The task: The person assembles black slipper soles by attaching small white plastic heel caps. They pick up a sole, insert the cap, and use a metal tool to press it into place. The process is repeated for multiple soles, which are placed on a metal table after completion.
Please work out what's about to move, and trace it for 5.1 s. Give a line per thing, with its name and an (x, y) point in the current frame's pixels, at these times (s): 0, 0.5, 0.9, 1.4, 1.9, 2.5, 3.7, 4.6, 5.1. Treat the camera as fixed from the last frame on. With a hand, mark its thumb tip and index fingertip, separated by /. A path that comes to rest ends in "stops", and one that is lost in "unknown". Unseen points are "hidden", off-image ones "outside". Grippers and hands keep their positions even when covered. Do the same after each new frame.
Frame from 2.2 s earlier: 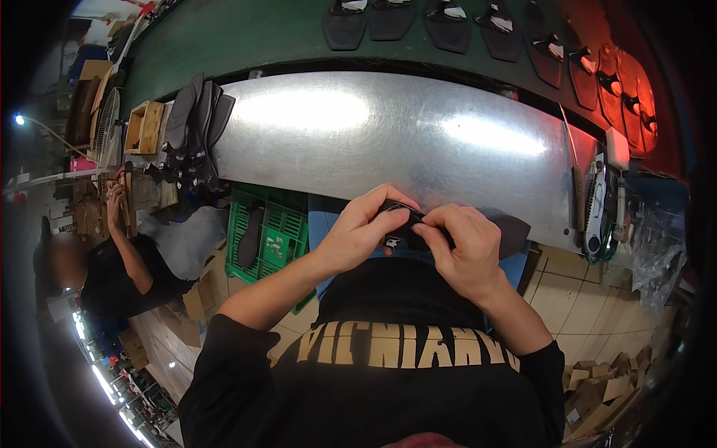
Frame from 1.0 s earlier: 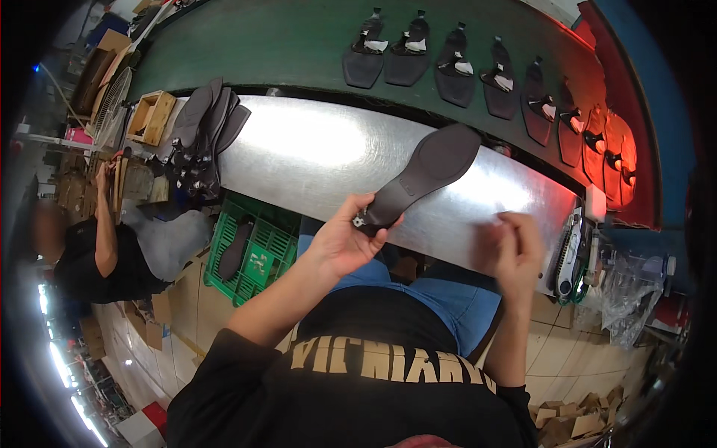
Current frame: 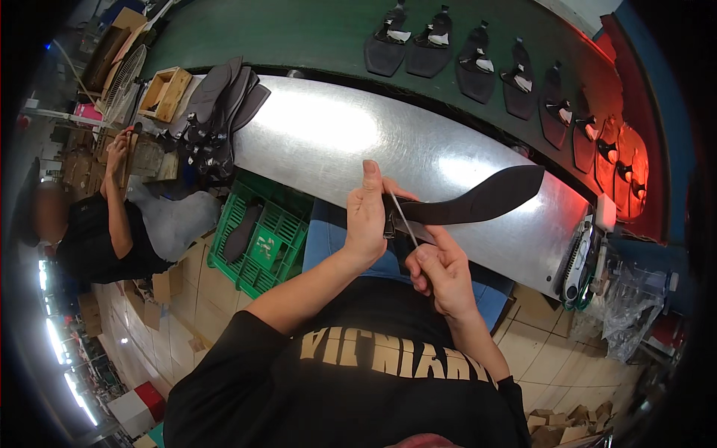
black sole with attached heel: (470, 204) (462, 209) (486, 165) (387, 160) (382, 150) (348, 122) hidden hidden hidden
metal rod tool with wooden handle: (411, 235) (412, 241) (430, 231) (420, 215) (402, 237) (489, 220) (559, 225) stops
black slipper sole: (388, 44) (388, 44) (388, 44) (388, 44) (388, 44) (388, 44) (388, 44) (476, 226) (441, 233)
black heel with white patch: (393, 35) (393, 35) (393, 35) (393, 35) (393, 35) (393, 35) (376, 35) (416, 198) (403, 220)
left hand: (360, 164)/(406, 203) (327, 163)/(399, 206) (371, 152)/(402, 189) (357, 157)/(400, 182) (354, 145)/(397, 182) (331, 109)/(352, 126) (374, 38)/(363, 28) (403, 214)/(408, 196) (391, 219)/(399, 193)
right hand: (421, 249)/(415, 220) (423, 253)/(418, 242) (436, 243)/(430, 230) (427, 229)/(426, 214) (406, 248)/(410, 246) (492, 226)/(485, 215) (507, 202)/(504, 191) (481, 236)/(485, 193) (431, 255)/(447, 216)

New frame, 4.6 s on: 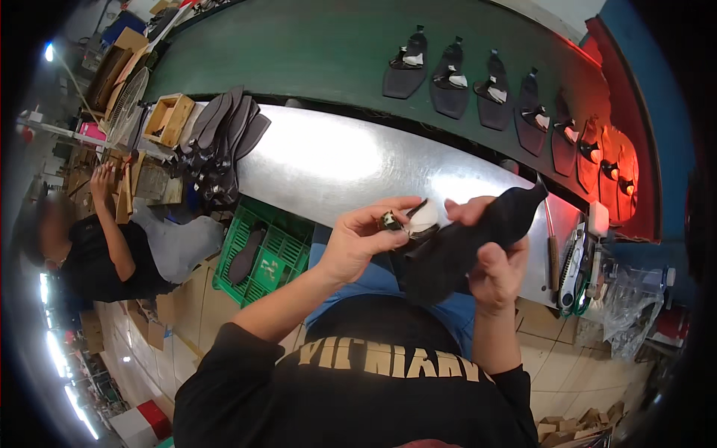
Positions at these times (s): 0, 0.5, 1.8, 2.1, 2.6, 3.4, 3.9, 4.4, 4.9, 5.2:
black slipper sole: (470, 244) (439, 252) (435, 264) (432, 269) (425, 273) (431, 268) (428, 270) (427, 259) (426, 276) (418, 277)
black heel with white patch: (411, 222) (400, 242) (399, 240) (401, 246) (408, 257) (413, 247) (408, 246) (410, 238) (395, 262) (394, 263)
left hand: (399, 237)/(404, 220) (388, 242)/(395, 218) (389, 254)/(397, 232) (390, 261)/(401, 236) (384, 269)/(405, 245) (396, 249)/(418, 226) (401, 251)/(419, 233) (397, 243)/(416, 219) (396, 252)/(411, 250) (399, 253)/(408, 253)
right hand: (469, 255)/(473, 215) (427, 274)/(440, 237) (433, 278)/(434, 248) (432, 279)/(432, 249) (430, 282)/(432, 252) (428, 271)/(425, 256) (419, 279)/(425, 262) (418, 271)/(425, 259) (428, 270)/(438, 251) (422, 270)/(429, 256)

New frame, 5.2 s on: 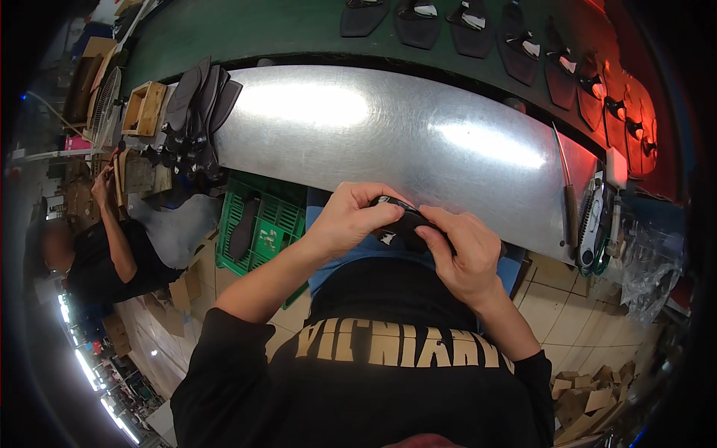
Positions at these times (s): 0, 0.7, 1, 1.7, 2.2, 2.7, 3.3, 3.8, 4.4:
metal rod tool with wooden handle: (568, 187) (568, 187) (562, 168) (402, 209) (424, 202) (414, 207) (403, 209) (399, 206) (387, 214)
black slipper sole: (423, 232) (435, 170) (414, 125) (451, 135) (454, 154) (452, 173) (471, 147) (397, 91) (356, 57)
black heel with white patch: (391, 222) (341, 192) (353, 172) (378, 190) (372, 192) (365, 198) (362, 189) (368, 197) (322, 147)
left hand: (396, 210)/(407, 209) (348, 163)/(367, 156) (341, 151)/(363, 146) (379, 157)/(394, 161) (346, 138)/(386, 167) (314, 139)/(378, 181) (322, 128)/(366, 170) (332, 132)/(379, 150) (270, 93)/(321, 101)
right hand: (424, 228)/(430, 211) (549, 162)/(562, 138) (562, 185)/(569, 168) (416, 217)/(416, 176) (431, 212)/(418, 181) (422, 221)/(410, 201) (423, 229)/(414, 200) (417, 217)/(414, 207) (417, 224)/(413, 221)

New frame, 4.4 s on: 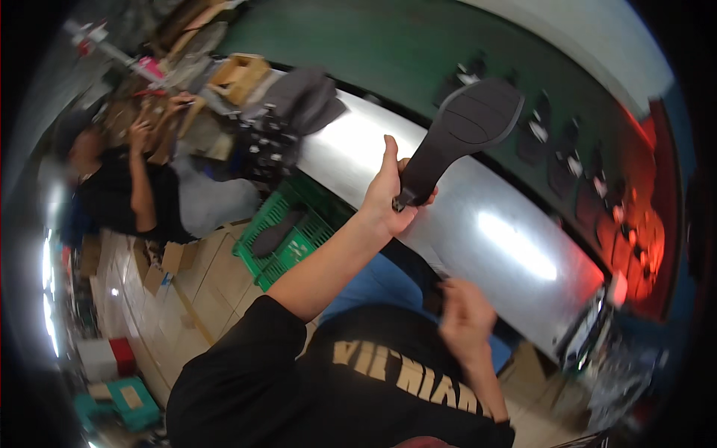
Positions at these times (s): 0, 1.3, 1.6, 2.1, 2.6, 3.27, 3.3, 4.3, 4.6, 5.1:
metal rod tool with wooden handle: (443, 274) (580, 293) (588, 286) (583, 303) stops
black slipper sole: (457, 137) (293, 89) (293, 89) (293, 89) (293, 89) hidden hidden hidden hidden hidden
black slipper sole: (457, 83) (457, 83) (454, 79) (495, 271) (486, 279) (478, 292) (478, 292) (477, 298) (478, 304) (479, 307)
black heel with white patch: (466, 75) (457, 84) (453, 73) (474, 261) (456, 261) (455, 265) (455, 266) (456, 272) (460, 282) (464, 289)
left hand: (383, 133)/(419, 161) (453, 85)/(444, 75) (455, 81)/(447, 70) (458, 272)/(464, 253) (443, 262)/(454, 240) (448, 272)/(462, 250) (448, 272)/(461, 250) (442, 282)/(463, 257) (437, 288)/(463, 269) (435, 287)/(470, 281)
right hand: (457, 290)/(454, 287) (572, 308)/(591, 288) (578, 295)/(594, 276) (528, 265)/(522, 233) (473, 305)/(495, 288) (469, 311)/(488, 283) stops

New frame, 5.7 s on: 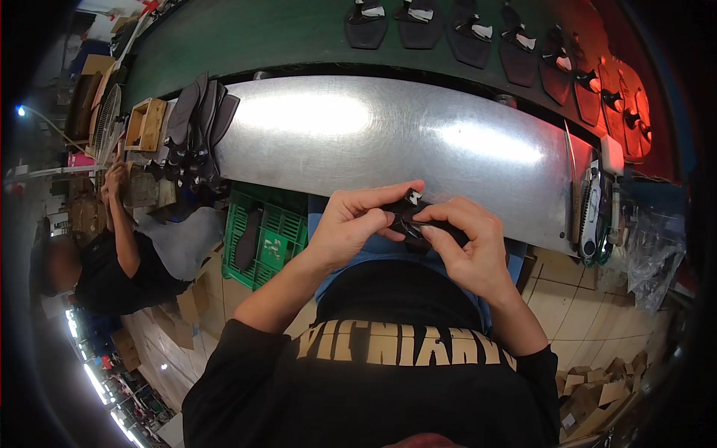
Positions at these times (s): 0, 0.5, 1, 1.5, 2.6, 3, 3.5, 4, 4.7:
metal rod tool with wooden handle: (576, 184) (576, 184) (576, 184) (576, 184) (576, 184) (576, 184) (530, 170) (412, 211) (408, 212)
black slipper sole: (438, 225) (434, 223) (436, 222) (436, 224) (443, 227) (437, 172) (406, 140) (447, 134) (460, 161)
black heel with white patch: (408, 209) (404, 207) (407, 199) (392, 207) (386, 217) (343, 193) (360, 195) (383, 206) (374, 198)
left hand: (386, 213)/(411, 185) (392, 213)/(415, 187) (395, 206)/(418, 183) (382, 194)/(408, 180) (407, 210)/(402, 207) (350, 171)/(359, 161) (357, 164)/(379, 165) (383, 161)/(399, 171) (333, 143)/(387, 174)
right hand: (431, 231)/(426, 218) (425, 237)/(418, 221) (419, 238)/(423, 222) (427, 225)/(424, 204) (423, 219)/(429, 213) (507, 167)/(516, 137) (536, 182)/(536, 167) (426, 221)/(422, 189) (418, 224)/(409, 191)

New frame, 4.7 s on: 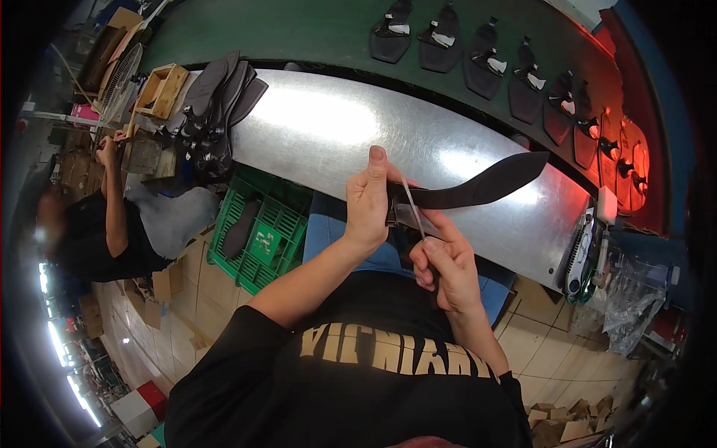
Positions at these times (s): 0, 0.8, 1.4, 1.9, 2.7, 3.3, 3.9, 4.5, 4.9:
metal rod tool with wooden handle: (420, 227) (399, 247) (417, 220) (363, 288) (441, 184) (539, 171) (565, 198) (580, 199) (577, 222)
black slipper sole: (476, 189) (479, 183) (378, 147) (389, 141) (410, 144) (167, 82) (204, 87) stops
black heel with white patch: (393, 208) (380, 202) (394, 220) (397, 216) hidden hidden hidden hidden hidden
black slipper sole: (391, 34) (391, 34) (391, 34) (391, 34) (391, 34) (391, 34) (391, 34) (391, 34) (374, 41)
black heel with white patch: (395, 27) (395, 27) (395, 27) (395, 27) (395, 27) (395, 27) (395, 27) (371, 30) (351, 24)
left hand: (366, 149)/(408, 188) (349, 136)/(396, 183) (353, 146)/(394, 180) (356, 138)/(405, 179) (401, 163)/(425, 181) (177, 94)/(176, 91) (362, 31)/(350, 19) (375, 41)/(364, 32) (361, 35)/(353, 32)
right hand: (428, 240)/(422, 208) (431, 258)/(421, 241) (425, 236)/(424, 226) (390, 277)/(392, 275) (425, 205)/(429, 210) (544, 189)/(541, 169) (558, 218)/(567, 196) (560, 219)/(582, 191) (476, 189)/(476, 161)

